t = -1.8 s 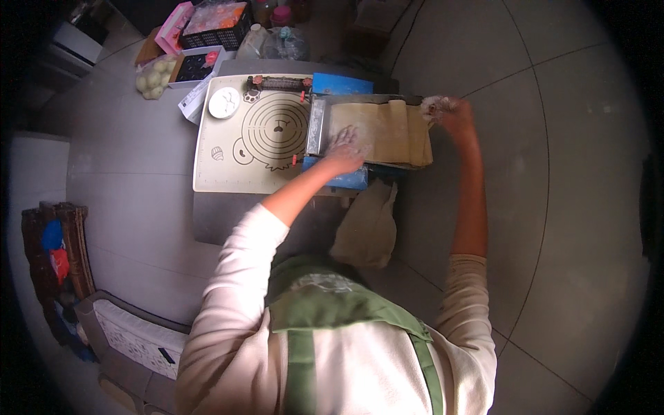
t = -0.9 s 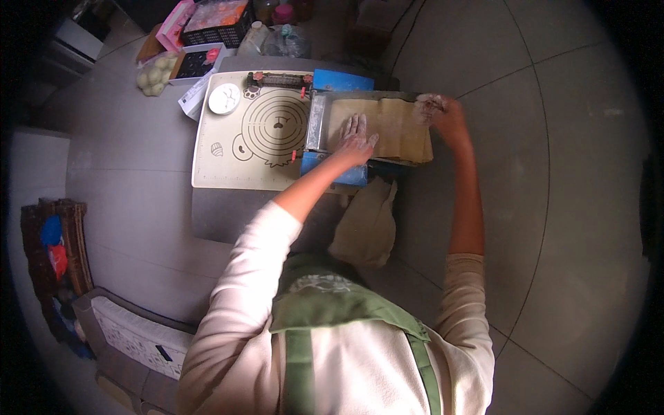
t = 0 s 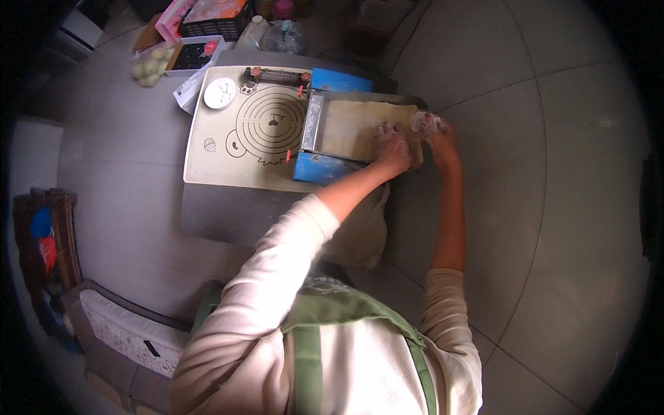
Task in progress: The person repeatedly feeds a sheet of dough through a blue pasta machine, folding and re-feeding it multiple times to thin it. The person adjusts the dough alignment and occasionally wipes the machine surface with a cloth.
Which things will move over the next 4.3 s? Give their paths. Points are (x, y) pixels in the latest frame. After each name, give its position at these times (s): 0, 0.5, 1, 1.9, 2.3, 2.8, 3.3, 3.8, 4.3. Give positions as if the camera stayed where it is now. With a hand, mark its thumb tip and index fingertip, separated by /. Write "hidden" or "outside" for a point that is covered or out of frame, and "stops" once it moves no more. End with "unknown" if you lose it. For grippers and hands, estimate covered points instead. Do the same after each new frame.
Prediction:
long pale dough sheet: (368, 130) (361, 128) (359, 127) (379, 127) (394, 130) (406, 132) (411, 141) (434, 152) (422, 146)
left hand: (409, 149)/(397, 127) (387, 119)/(377, 113) (384, 138)/(375, 121) (362, 130)/(359, 131) (392, 143)/(391, 126) (390, 141)/(396, 129) (236, 107)/(235, 104) (233, 99)/(230, 95) (235, 91)/(242, 89)
right hand: (425, 117)/(418, 121) (401, 109)/(379, 112) (401, 125)/(409, 124) (411, 126)/(412, 122) (451, 125)/(455, 126) (475, 120)/(479, 125) (492, 136)/(508, 138) (531, 153)/(546, 156) (522, 142)/(539, 145)

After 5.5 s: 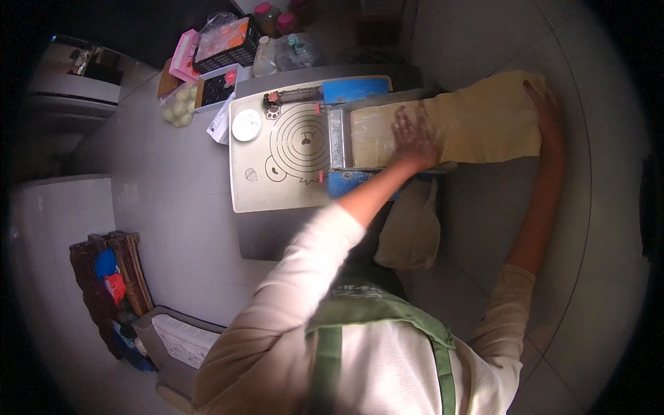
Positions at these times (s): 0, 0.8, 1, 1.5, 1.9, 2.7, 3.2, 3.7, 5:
long pale dough sheet: (448, 127) (446, 127) (447, 128) (440, 127) (430, 132) (404, 133) (401, 132) (397, 131) (418, 134)
left hand: (432, 135)/(412, 113) (438, 153)/(433, 135) (435, 153)/(431, 129) (430, 133)/(424, 105) (460, 138)/(457, 111) (406, 115)/(405, 115) (406, 115)/(409, 115) (418, 111)/(421, 109) (452, 145)/(455, 117)
right hand: (524, 85)/(538, 88) (508, 78)/(521, 83) (508, 81)/(516, 87) (510, 94)/(515, 92) (506, 102)/(511, 97) (426, 132)/(426, 120) (415, 129)/(429, 120) (431, 132)/(437, 126) (491, 118)/(495, 112)

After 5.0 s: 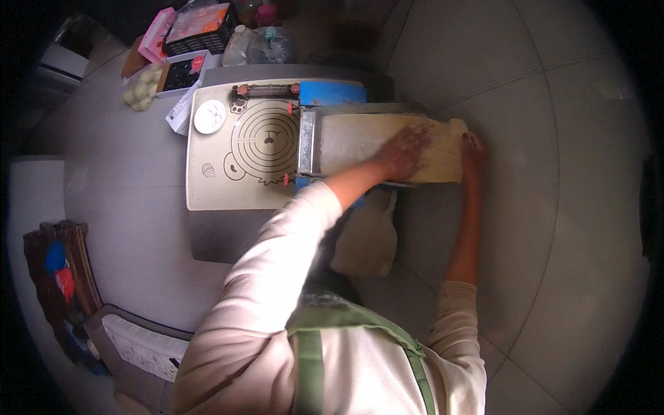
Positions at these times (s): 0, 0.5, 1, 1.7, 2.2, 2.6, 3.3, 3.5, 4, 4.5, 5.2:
long pale dough sheet: (389, 145) (386, 147) (385, 143) (381, 141) (378, 142) (388, 142) (356, 138) (363, 140) (351, 140) stops
left hand: (424, 161)/(431, 135) (364, 156)/(355, 130) (391, 165)/(396, 142) (387, 158)/(395, 138) (419, 153)/(423, 126) (369, 114)/(378, 122) (375, 136)/(367, 123) (333, 148)/(312, 127) (244, 169)/(230, 152) (236, 187)/(214, 151) (234, 187)/(214, 151)
right hand: (463, 139)/(467, 133) (449, 140)/(452, 137) (439, 140)/(445, 134) (429, 152)/(435, 150) (432, 160)/(435, 161) (395, 119)/(382, 109) (397, 125)/(388, 104) (364, 143)/(373, 122) (329, 171)/(344, 148) (322, 173)/(342, 153) (326, 176)/(343, 155)

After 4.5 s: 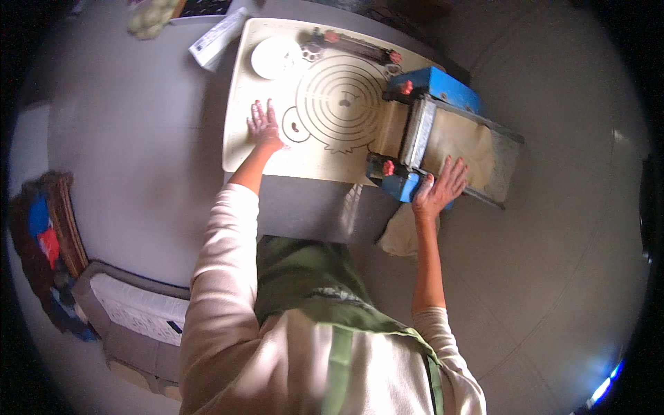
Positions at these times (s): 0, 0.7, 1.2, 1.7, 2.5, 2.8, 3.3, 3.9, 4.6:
long pale dough sheet: (458, 147) (457, 146) (455, 145) (451, 142) (444, 144) (444, 144) (444, 144) (444, 144) (393, 131)
right hand: (432, 174)/(451, 158) (430, 175)/(449, 159) (430, 174)/(449, 158) (431, 174)/(449, 158) (430, 175)/(447, 160) (433, 178)/(454, 164) (459, 200)/(458, 195) (454, 189)/(453, 186) (467, 186)/(461, 184)

